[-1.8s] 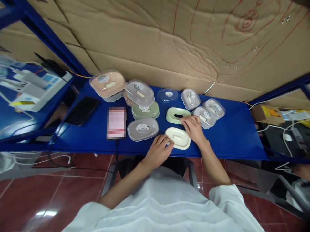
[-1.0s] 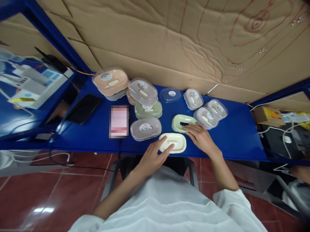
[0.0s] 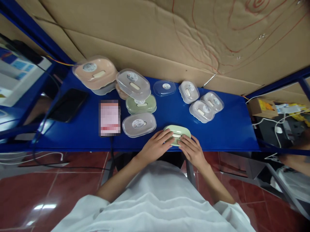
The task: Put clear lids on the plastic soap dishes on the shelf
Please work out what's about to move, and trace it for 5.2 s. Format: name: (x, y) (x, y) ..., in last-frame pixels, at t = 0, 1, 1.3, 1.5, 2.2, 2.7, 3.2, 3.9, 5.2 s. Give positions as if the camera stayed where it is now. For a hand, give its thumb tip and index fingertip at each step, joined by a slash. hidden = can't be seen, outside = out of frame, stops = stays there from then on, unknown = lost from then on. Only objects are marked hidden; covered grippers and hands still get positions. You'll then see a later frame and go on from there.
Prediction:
green soap dish insert: (177, 135) (171, 135) (172, 136) (173, 135) (174, 134) (172, 136) (171, 142) (170, 147) (166, 104)
clear lid with sticker: (165, 88) (172, 133) (173, 133) (173, 133) (175, 133) (175, 133) (173, 134) (172, 134) (171, 105)
left hand: (171, 145)/(175, 140) (167, 144)/(169, 133) (166, 144)/(168, 131) (166, 144)/(166, 128) (168, 145)/(170, 130) (167, 145)/(170, 133) (166, 145)/(168, 133) (168, 148)/(169, 134) (144, 116)/(147, 112)
right hand: (183, 149)/(177, 143) (178, 144)/(174, 132) (176, 145)/(171, 137) (176, 145)/(169, 137) (176, 146)/(175, 137) (177, 146)/(174, 138) (176, 147)/(171, 139) (174, 149)/(170, 138) (170, 115)/(166, 104)

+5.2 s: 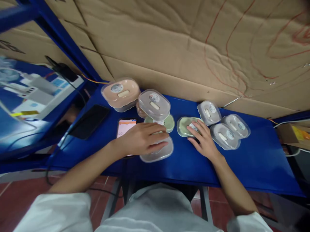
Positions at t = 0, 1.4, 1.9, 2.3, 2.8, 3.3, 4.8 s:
green soap dish insert: (189, 128) (195, 153) (198, 130) (203, 130) (203, 130) (203, 130) (208, 137)
clear lid with sticker: (190, 126) (191, 151) (190, 122) (193, 123) (200, 124) (203, 120) hidden
gray soap dish insert: (157, 148) (158, 147) (166, 150) (189, 158) (189, 158) (189, 158) (182, 157)
clear lid with sticker: (157, 146) (157, 146) (166, 149) (192, 160) (192, 160) (192, 160) (183, 152)
green soap dish insert: (162, 124) (162, 124) (162, 124) (161, 124) (171, 128) (173, 127) (177, 128)
clear lid with sticker: (160, 121) (160, 121) (160, 121) (161, 121) (170, 116) (160, 114) (160, 114)
gray soap dish insert: (155, 106) (155, 106) (155, 106) (179, 103) (195, 109) stops
clear lid with sticker: (155, 102) (155, 102) (155, 102) (181, 100) (206, 101) stops
left hand: (166, 143)/(168, 137) (187, 166)/(191, 159) (169, 162)/(170, 148) (161, 138)/(165, 126) (167, 130)/(170, 125) (169, 130)/(171, 127) (181, 172)/(185, 166)
right hand: (190, 138)/(187, 127) (198, 165)/(194, 153) (178, 126)/(179, 108) (175, 112)/(177, 96) (199, 116)/(194, 112) (205, 123)/(197, 117) (201, 144)/(198, 135)

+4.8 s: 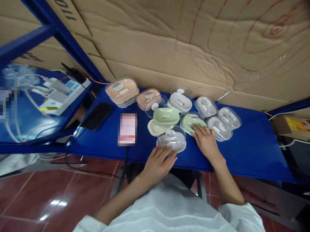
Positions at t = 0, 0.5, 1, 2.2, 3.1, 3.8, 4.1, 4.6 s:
gray soap dish insert: (172, 142) (175, 142) (181, 139) (187, 134) stops
clear lid with sticker: (171, 136) (173, 136) (174, 134) (178, 129) stops
cream soap dish base: hidden (179, 153) (177, 152) (170, 140) stops
clear lid with sticker: (207, 104) (207, 103) (214, 103) (217, 98) stops
gray soap dish insert: (219, 129) (219, 129) (219, 129) (217, 130) (205, 120) (196, 116) stops
gray soap dish insert: (229, 119) (229, 119) (229, 119) (229, 119) (229, 119) (229, 119) (225, 113) (214, 112)
clear lid with sticker: (231, 117) (231, 117) (231, 117) (231, 117) (231, 117) (234, 111) (233, 112) (232, 114)
right hand: (193, 133)/(191, 126) (210, 108)/(207, 103) (208, 105)/(207, 98) (219, 130)/(215, 122) (219, 126)/(214, 120) (233, 117)/(235, 110) (220, 121)/(222, 116) (219, 114)/(215, 110)

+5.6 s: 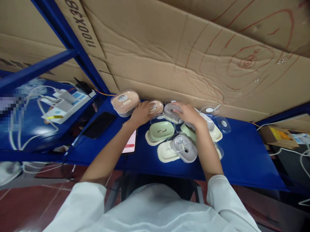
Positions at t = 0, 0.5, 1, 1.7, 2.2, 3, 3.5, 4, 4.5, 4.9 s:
gray soap dish insert: (173, 113) (187, 114) (187, 114) (187, 114) hidden hidden hidden hidden hidden hidden
peach soap dish insert: (155, 108) (157, 111) (157, 110) (165, 108) (178, 112) hidden hidden (192, 109) (196, 110) (196, 110)
clear lid with sticker: (155, 106) (164, 118) (168, 128) (167, 132) stops
peach soap dish insert: (125, 102) (125, 102) (125, 102) (125, 102) (131, 100) (170, 113) (176, 106) (152, 119) stops
gray soap dish insert: (126, 113) (126, 113) (126, 113) (126, 113) (126, 113) (126, 113) (126, 113) (133, 105) (153, 115) (155, 111)
clear lid with sticker: hidden hidden hidden hidden hidden (131, 103) (131, 103) (132, 102) (152, 112) (142, 98)
left hand: (154, 114)/(154, 105) (154, 115)/(157, 113) (158, 116)/(159, 111) (163, 115)/(166, 104) (137, 111)/(126, 92) (167, 121)/(159, 97) (171, 121)/(164, 97) (135, 112)/(129, 98) (152, 109)/(158, 108) (140, 101)/(142, 101)
right hand: (174, 110)/(169, 104) (170, 119)/(164, 120) (170, 123)/(166, 124) (177, 111)/(172, 101) (180, 109)/(177, 97) unknown

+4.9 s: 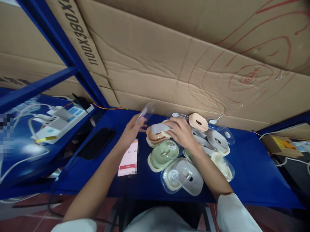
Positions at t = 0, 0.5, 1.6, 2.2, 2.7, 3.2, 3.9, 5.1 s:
gray soap dish insert: (189, 177) (189, 177) (189, 177) (188, 175) (190, 175) (189, 176) (199, 177) (178, 186)
clear lid with sticker: (174, 176) (174, 176) (174, 176) (174, 176) (179, 169) (182, 171) (194, 169) (182, 167)
cream soap dish base: (171, 180) (171, 180) (171, 180) (171, 180) (173, 179) (172, 171) (174, 165) (174, 188)
gray soap dish insert: (160, 128) (175, 119) (146, 113) (152, 117) stops
clear lid with sticker: (145, 113) (143, 121) (136, 128) stops
cream soap dish base: hidden hidden (140, 118) (148, 124) (141, 124) stops
left hand: (143, 117)/(145, 115) (150, 128)/(143, 115) (146, 120)/(137, 105) (147, 122)/(142, 111) (163, 178)/(170, 164) (172, 183)/(172, 169) (174, 192)/(174, 182) (169, 196)/(174, 188)
right hand: (168, 130)/(162, 123) (179, 125)/(174, 118) (158, 112)/(153, 111) (186, 195)/(181, 185) (184, 183)/(184, 172) (188, 185)/(192, 174) (192, 185)/(204, 173) (185, 196)/(181, 186)

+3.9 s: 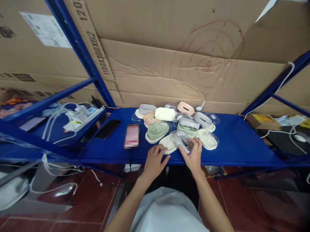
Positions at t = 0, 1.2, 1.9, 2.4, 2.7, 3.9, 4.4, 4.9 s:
green soap dish insert: (187, 129) (187, 129) (187, 129) (187, 129) (187, 129) (187, 129) (184, 131) (171, 145)
cream soap dish base: (187, 141) (187, 141) (187, 141) (187, 141) (187, 141) (187, 141) (168, 151) (171, 155)
gray soap dish insert: (184, 141) (169, 149) (166, 148) (166, 148) (167, 147) (231, 137) (228, 139) (228, 139)
clear lid with sticker: (181, 137) (172, 137) (167, 146) (167, 147) (168, 145) (233, 136) (229, 137) (229, 137)
cream soap dish base: (168, 144) (170, 160) hidden hidden hidden hidden hidden hidden
left hand: (167, 156)/(167, 149) (163, 159)/(167, 152) (163, 157)/(161, 144) (164, 157)/(162, 145) (164, 156)/(164, 145) (179, 157)/(185, 147) (171, 161)/(176, 156) (166, 154)/(169, 143)
right hand: (180, 148)/(189, 139) (175, 156)/(171, 149) (172, 159)/(167, 149) (173, 159)/(170, 147) (174, 157)/(171, 146) (226, 143)/(240, 137) (193, 141)/(190, 134) (177, 154)/(171, 149)

